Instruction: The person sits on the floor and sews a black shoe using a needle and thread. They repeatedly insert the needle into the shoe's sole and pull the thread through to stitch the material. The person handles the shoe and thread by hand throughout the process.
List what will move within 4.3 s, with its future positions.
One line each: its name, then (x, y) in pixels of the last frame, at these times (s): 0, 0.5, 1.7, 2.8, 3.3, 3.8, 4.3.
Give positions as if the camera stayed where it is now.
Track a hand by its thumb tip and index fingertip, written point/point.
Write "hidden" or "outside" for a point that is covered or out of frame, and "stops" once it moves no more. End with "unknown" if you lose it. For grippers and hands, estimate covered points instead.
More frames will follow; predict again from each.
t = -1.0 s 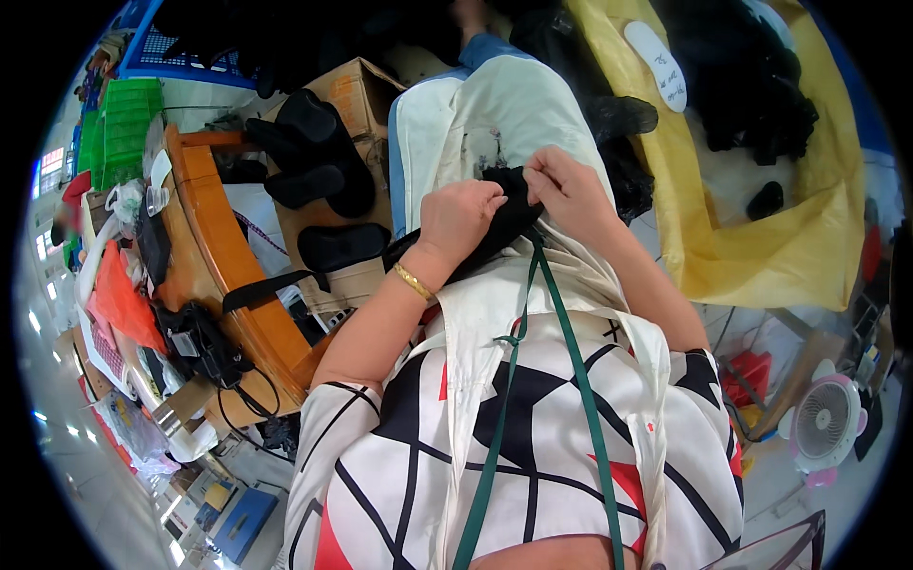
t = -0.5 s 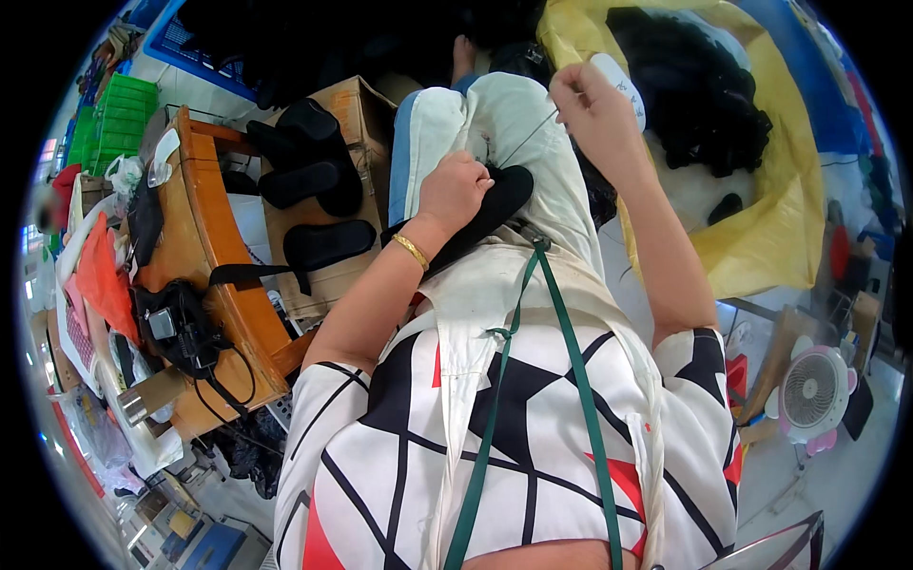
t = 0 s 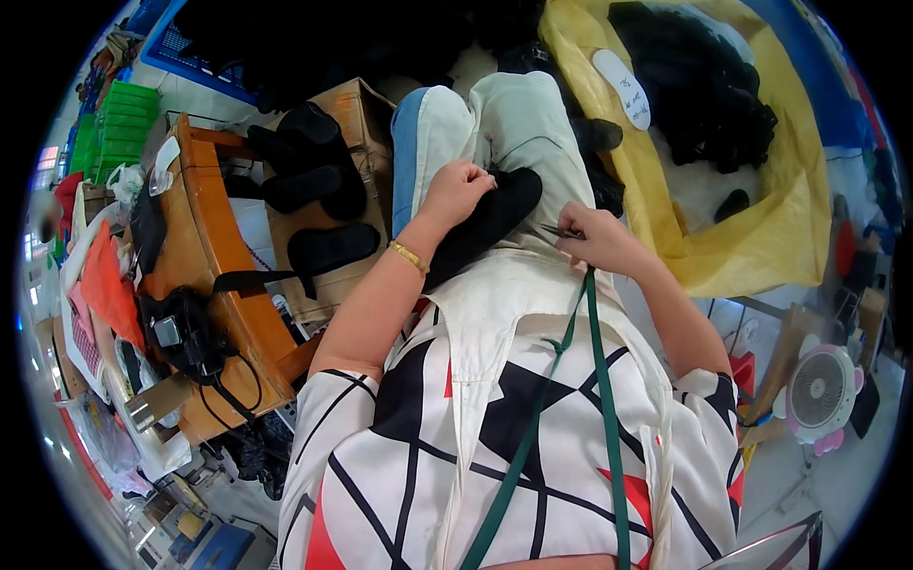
black shoe: (482, 224) (485, 239) (489, 224) (474, 229) (459, 212) (696, 135) hidden
needle with black thread: (531, 141) (531, 141) (560, 166) (551, 155) (609, 171) (651, 186) (571, 195)
small metal thread snips: (562, 232) (517, 194) (525, 228) stops
left hand: (492, 180)/(489, 186) (493, 183)/(494, 188) (491, 223)/(484, 224) (479, 235)/(475, 223) (470, 222)/(456, 234) (493, 207)/(492, 200) (485, 200)/(489, 190)
right hand: (561, 245)/(566, 233) (516, 202)/(531, 194) (588, 137)/(585, 143) (512, 181)/(524, 195) (500, 204)/(507, 205) (683, 178)/(660, 172) (578, 178)/(568, 186)

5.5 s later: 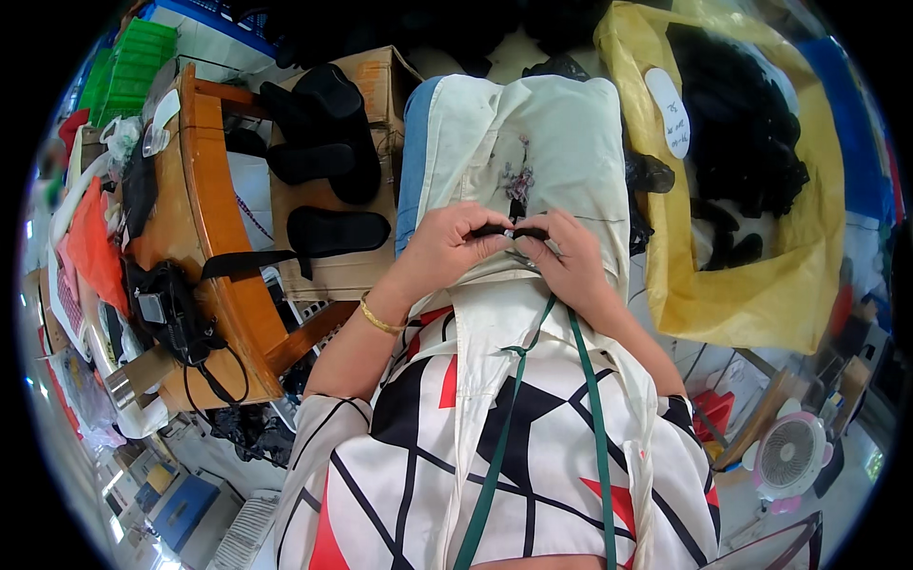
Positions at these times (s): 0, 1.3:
needle with black thread: (559, 251) (543, 265)
small black fabric bow: (509, 232) (507, 294)
left hand: (503, 246)/(509, 227) (501, 299)/(512, 282)
right hand: (527, 236)/(525, 222) (539, 290)/(526, 285)

